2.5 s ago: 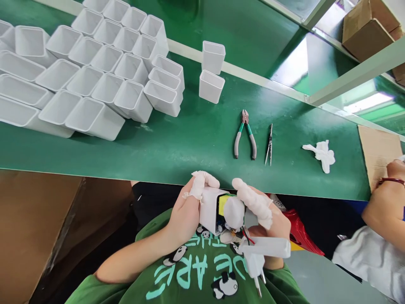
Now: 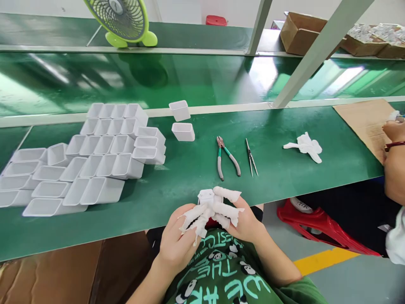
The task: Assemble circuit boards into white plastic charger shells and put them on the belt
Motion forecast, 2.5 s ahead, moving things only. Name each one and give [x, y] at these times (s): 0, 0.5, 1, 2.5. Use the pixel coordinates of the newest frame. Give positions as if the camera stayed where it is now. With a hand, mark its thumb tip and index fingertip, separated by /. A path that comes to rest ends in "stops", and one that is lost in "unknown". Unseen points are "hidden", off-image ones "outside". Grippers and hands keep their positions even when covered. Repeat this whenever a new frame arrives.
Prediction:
white plastic charger shell: [206, 205] [211, 204] hidden [213, 197]
circuit board with white plug cap: [206, 198] [212, 198] hidden [214, 192]
left hand: [196, 218]/[199, 234] [181, 218]/[183, 212] [175, 219]/[177, 214] [184, 215]/[182, 202]

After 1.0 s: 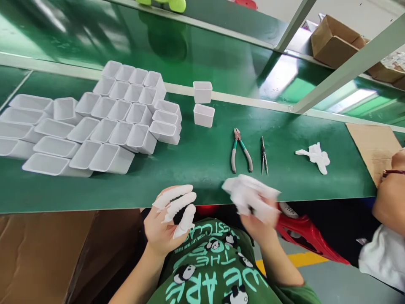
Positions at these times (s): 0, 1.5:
left hand: [188, 204]/[194, 199] [196, 201]/[200, 188]

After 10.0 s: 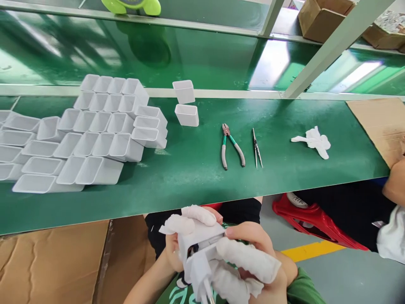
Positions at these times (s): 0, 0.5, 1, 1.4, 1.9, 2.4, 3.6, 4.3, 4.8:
white plastic charger shell: hidden hidden [192, 230] [203, 213] [202, 214] [209, 212] [222, 218] [221, 203] [237, 192]
circuit board with white plug cap: hidden hidden [219, 230] [230, 210] [220, 217] [232, 209] [231, 221] [225, 200] [242, 192]

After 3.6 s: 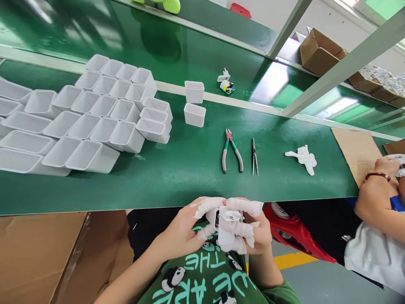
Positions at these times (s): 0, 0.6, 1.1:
white plastic charger shell: [220, 220] [217, 205] [235, 196]
circuit board with white plug cap: [228, 223] [221, 203] [239, 196]
left hand: [215, 224]/[226, 203] [199, 203]/[200, 179] [186, 202]/[188, 176]

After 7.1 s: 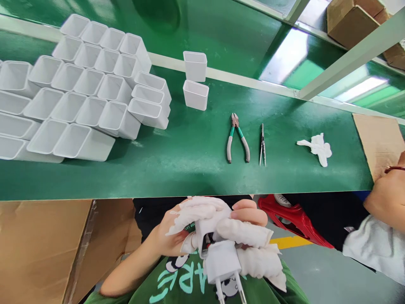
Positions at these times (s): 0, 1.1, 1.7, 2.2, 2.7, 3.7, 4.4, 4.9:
white plastic charger shell: [209, 230] hidden [215, 228] [211, 194] [221, 170] [196, 145] [198, 160] [199, 155]
circuit board with white plug cap: [220, 257] hidden [218, 259] [224, 212] [229, 176] [199, 128] [207, 155] [204, 163]
cutting pliers with green-gray handles: [237, 135] [237, 135] [237, 135] [237, 135] [237, 135] [247, 171] [252, 190] [248, 170]

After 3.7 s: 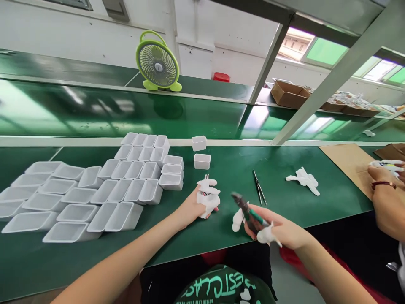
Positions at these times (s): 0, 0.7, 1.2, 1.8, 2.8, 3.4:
white plastic charger shell: [206, 201] [209, 214] [211, 209] [212, 215] [211, 211] [215, 231]
circuit board with white plug cap: [207, 187] [216, 208] [215, 215] [220, 232] [222, 224] [229, 247]
cutting pliers with green-gray handles: [250, 215] [258, 232] [249, 214] [265, 231] [237, 217] [246, 239]
left hand: [220, 203]/[217, 185] [225, 223]/[222, 208] [214, 208]/[221, 196] [218, 208]/[221, 201] [211, 205]/[215, 199] [206, 222]/[214, 219]
right hand: [260, 244]/[243, 228] [279, 247]/[268, 244] [246, 240]/[240, 228] [260, 245]/[257, 240] [252, 230]/[253, 226] [262, 252]/[260, 248]

